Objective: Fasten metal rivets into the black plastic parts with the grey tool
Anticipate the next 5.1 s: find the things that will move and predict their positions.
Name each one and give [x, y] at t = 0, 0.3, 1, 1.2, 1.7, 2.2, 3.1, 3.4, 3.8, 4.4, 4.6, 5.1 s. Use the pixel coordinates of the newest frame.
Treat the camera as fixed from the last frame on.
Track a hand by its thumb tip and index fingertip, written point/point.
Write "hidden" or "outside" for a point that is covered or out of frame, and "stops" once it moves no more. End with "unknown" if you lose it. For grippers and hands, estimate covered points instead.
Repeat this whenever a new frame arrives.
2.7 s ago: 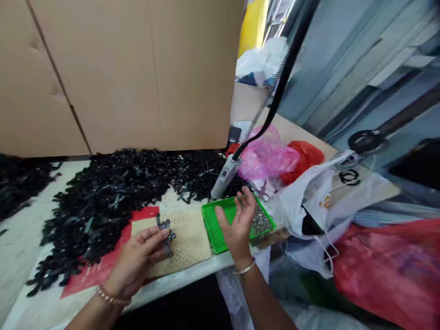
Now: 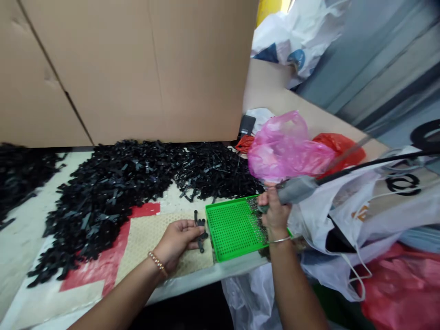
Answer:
grey electric screwdriver: [291, 192] [260, 187] [231, 187] [230, 188] [220, 188] [204, 179] [254, 188] [247, 202] [263, 198] [283, 192] [281, 191] [279, 191]
right hand: [272, 186]/[268, 185] [245, 187]/[232, 181] [210, 187]/[208, 187] [209, 187]/[207, 187] [196, 195]/[199, 198] [213, 201]/[217, 172] [269, 244]/[260, 233] [227, 223]/[246, 191] unknown

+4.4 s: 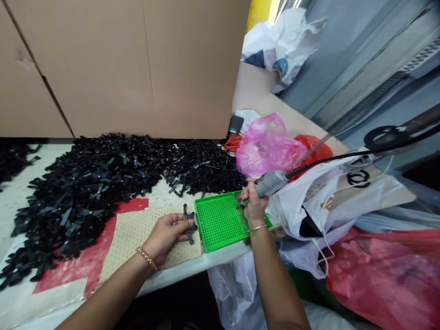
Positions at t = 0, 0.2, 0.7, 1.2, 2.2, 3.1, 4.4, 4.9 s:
grey electric screwdriver: [267, 186] [265, 185] [263, 185] [244, 199] [237, 198] [236, 202] [266, 185] [261, 186]
right hand: [250, 182]/[249, 182] [248, 182]/[248, 181] [248, 182]/[247, 182] [217, 201]/[213, 198] [210, 201]/[208, 198] [205, 204]/[206, 201] [249, 183]/[249, 181] [247, 184]/[247, 181]

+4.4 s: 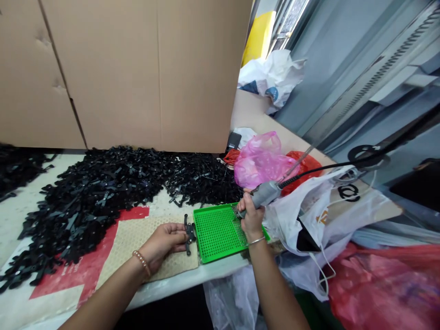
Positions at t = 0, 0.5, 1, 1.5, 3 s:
grey electric screwdriver: [261, 197] [257, 197] [258, 198] [257, 197] [221, 200]
right hand: [244, 194]/[245, 192] [242, 195]/[243, 193] [242, 195]/[242, 193] [240, 195]/[241, 196] [201, 198]/[203, 196]

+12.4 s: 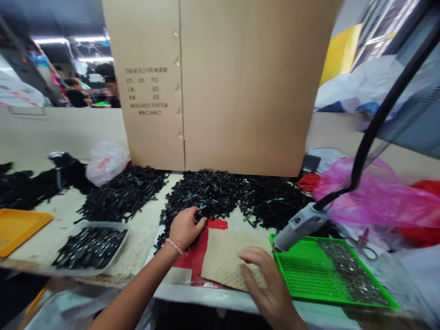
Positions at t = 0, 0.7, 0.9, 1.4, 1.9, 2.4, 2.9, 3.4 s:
forked black plastic part: [198, 216] [205, 211] [210, 230] [229, 241] [231, 253] [231, 253] [227, 252] [224, 251]
small black plastic arm: hidden [253, 218] [258, 218] [237, 247] [238, 261] [239, 261] [233, 259] [229, 260]
left hand: [202, 218]/[199, 213] [206, 211]/[209, 213] [215, 227]/[218, 228] [233, 245]/[235, 244] [237, 257]/[238, 256] [235, 258]/[237, 256] [232, 257]/[234, 257] [230, 255]/[227, 266]
right hand: [242, 261]/[237, 251] [256, 222]/[252, 218] [263, 219]/[259, 218] [249, 260]/[238, 246] [254, 280]/[241, 262] [254, 281]/[240, 263] [250, 279]/[236, 262] [246, 277]/[231, 262]

